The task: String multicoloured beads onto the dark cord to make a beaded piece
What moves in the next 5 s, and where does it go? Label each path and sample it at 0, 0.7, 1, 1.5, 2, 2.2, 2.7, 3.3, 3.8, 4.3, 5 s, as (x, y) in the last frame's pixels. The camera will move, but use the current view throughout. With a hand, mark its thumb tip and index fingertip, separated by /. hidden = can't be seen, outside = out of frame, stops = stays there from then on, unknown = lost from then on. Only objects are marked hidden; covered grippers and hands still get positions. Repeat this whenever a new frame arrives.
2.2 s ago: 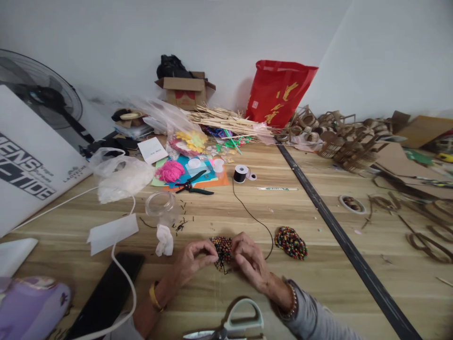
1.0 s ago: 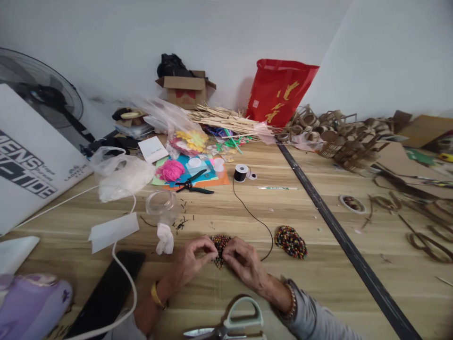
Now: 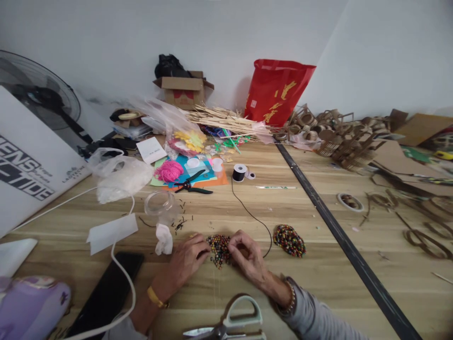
left hand: (208, 252)/(212, 256) (217, 254)/(215, 252) (217, 255)/(214, 253) (219, 257)/(215, 254) (218, 257)/(216, 253) (218, 257)/(215, 253) (218, 257)/(216, 254) (218, 257)/(215, 254) (219, 258)/(217, 255) stops
right hand: (230, 246)/(231, 252) (227, 254)/(227, 259) (225, 255)/(226, 262) (225, 256)/(225, 263) (225, 256)/(225, 262) (225, 256)/(225, 262) (225, 257)/(225, 262) stops

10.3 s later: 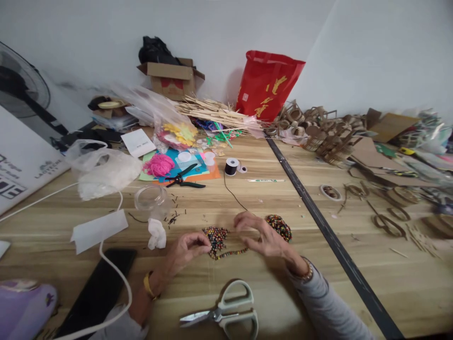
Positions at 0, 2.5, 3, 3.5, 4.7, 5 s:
dark cord with strung beads: (246, 211) (246, 220) (249, 221) (250, 221) (258, 227) (260, 228)

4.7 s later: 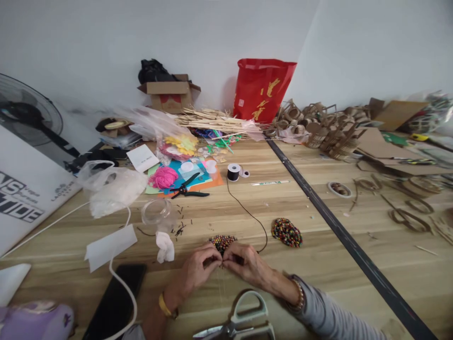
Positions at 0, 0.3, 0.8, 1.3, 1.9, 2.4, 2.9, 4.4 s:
left hand: (219, 261)/(221, 266) (220, 257)/(221, 262) (221, 255)/(220, 262) (221, 254)/(219, 262) (209, 260)/(216, 266) (214, 258)/(219, 263) (218, 261)/(220, 263) (219, 256)/(218, 254)
right hand: (224, 263)/(224, 265) (224, 260)/(224, 264) (224, 259)/(224, 263) (223, 259)/(223, 262) (225, 253)/(226, 257) (226, 252)/(227, 257) (228, 245)/(227, 243) (227, 254)/(226, 260)

